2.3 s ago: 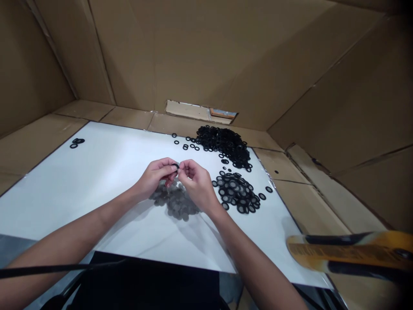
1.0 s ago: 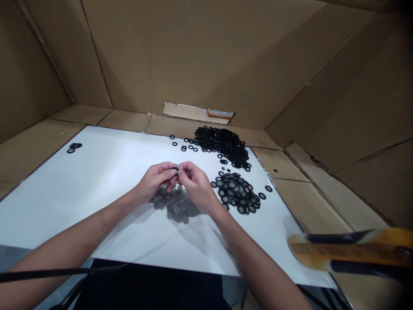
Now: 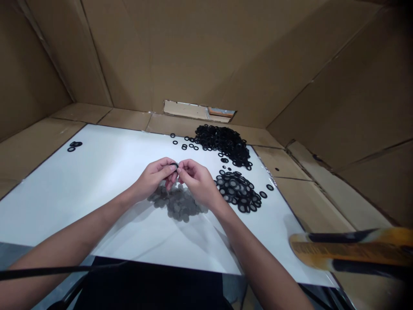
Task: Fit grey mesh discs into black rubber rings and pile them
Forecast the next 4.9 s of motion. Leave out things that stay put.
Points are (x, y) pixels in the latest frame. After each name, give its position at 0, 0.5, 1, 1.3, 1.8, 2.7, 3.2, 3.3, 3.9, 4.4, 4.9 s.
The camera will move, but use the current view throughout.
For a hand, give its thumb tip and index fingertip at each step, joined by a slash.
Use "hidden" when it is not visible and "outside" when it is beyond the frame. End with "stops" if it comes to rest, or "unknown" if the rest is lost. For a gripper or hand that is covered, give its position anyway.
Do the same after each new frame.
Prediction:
black rubber ring: (175, 166) (174, 164) (175, 166) (175, 167) (174, 165) (176, 166) (175, 165) (175, 165) (176, 165) (217, 166) hidden
grey mesh disc: (177, 168) (175, 167) (176, 168) (177, 167) (176, 167) (177, 167) (177, 166) (176, 166) (177, 166) (217, 166) hidden
left hand: (177, 166)/(177, 172) (177, 165)/(175, 169) (178, 166)/(176, 170) (178, 167)/(178, 171) (178, 165)/(176, 169) (179, 166)/(176, 170) (177, 166)/(174, 170) (178, 166)/(174, 170) (178, 166)/(174, 170) (171, 160)/(168, 166) (167, 158)/(160, 169)
right hand: (177, 169)/(178, 173) (177, 170)/(178, 172) (178, 167)/(179, 171) (178, 171)/(180, 172) (178, 168)/(179, 172) (179, 169)/(179, 172) (179, 168)/(179, 171) (179, 168)/(179, 172) (179, 169)/(180, 171) (222, 170)/(222, 173) (239, 154)/(238, 158)

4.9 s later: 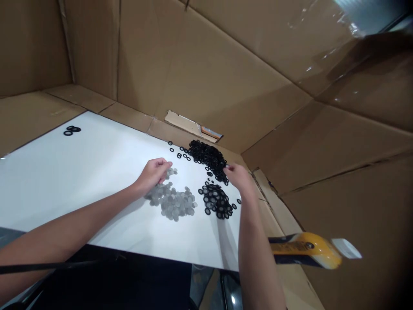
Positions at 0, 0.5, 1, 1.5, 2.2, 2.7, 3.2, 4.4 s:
black rubber ring: hidden hidden (174, 172) (168, 168) (167, 166) (169, 167) (178, 172) (178, 175)
grey mesh disc: hidden hidden hidden hidden hidden (171, 179) (181, 171) (180, 173)
left hand: (172, 163)/(163, 171) (170, 164)/(166, 170) (177, 169)/(173, 172) (170, 163)/(167, 168) (169, 162)/(166, 166) (170, 163)/(168, 167) (176, 173)/(174, 172) (184, 178)/(177, 179)
right hand: (223, 170)/(221, 173) (199, 159)/(200, 161) (177, 183)/(177, 182) (181, 190)/(178, 187) (177, 184)/(172, 186) (173, 184)/(170, 182) (179, 173)/(182, 172) (180, 175)/(180, 175)

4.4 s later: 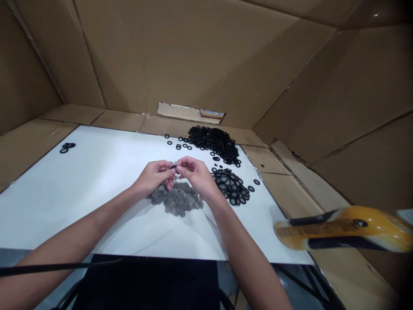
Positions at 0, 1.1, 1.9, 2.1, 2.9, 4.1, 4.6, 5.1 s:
left hand: (180, 170)/(174, 172) (176, 164)/(173, 166) (178, 166)/(176, 169) (176, 162)/(173, 164) (178, 167)/(177, 171) (178, 167)/(175, 170) (179, 167)/(175, 170) (177, 164)/(173, 167)

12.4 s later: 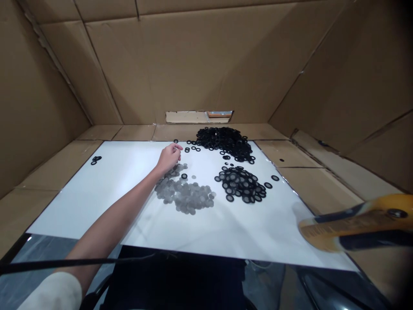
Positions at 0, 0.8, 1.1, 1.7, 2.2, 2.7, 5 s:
grey mesh disc: hidden hidden hidden (182, 146) (182, 154) (182, 157) (176, 156)
left hand: (177, 152)/(182, 151) (193, 151)/(191, 145) (188, 143)/(189, 144) (175, 147)/(176, 152) (181, 153)/(181, 157) (182, 158)/(183, 161) (176, 156)/(175, 158)

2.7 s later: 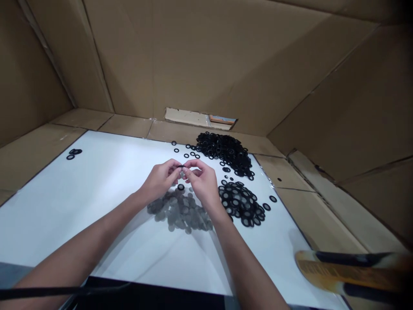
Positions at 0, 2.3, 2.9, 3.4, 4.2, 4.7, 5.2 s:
black rubber ring: (181, 166) (175, 163) (174, 164) (172, 165) (180, 167) stops
grey mesh disc: (183, 167) (175, 164) (174, 164) (172, 165) (181, 168) stops
left hand: (183, 169)/(183, 171) (175, 164)/(174, 165) (174, 164)/(173, 166) (174, 165)/(172, 166) (181, 169)/(179, 170) (184, 171)/(182, 171) (182, 167)/(181, 168)

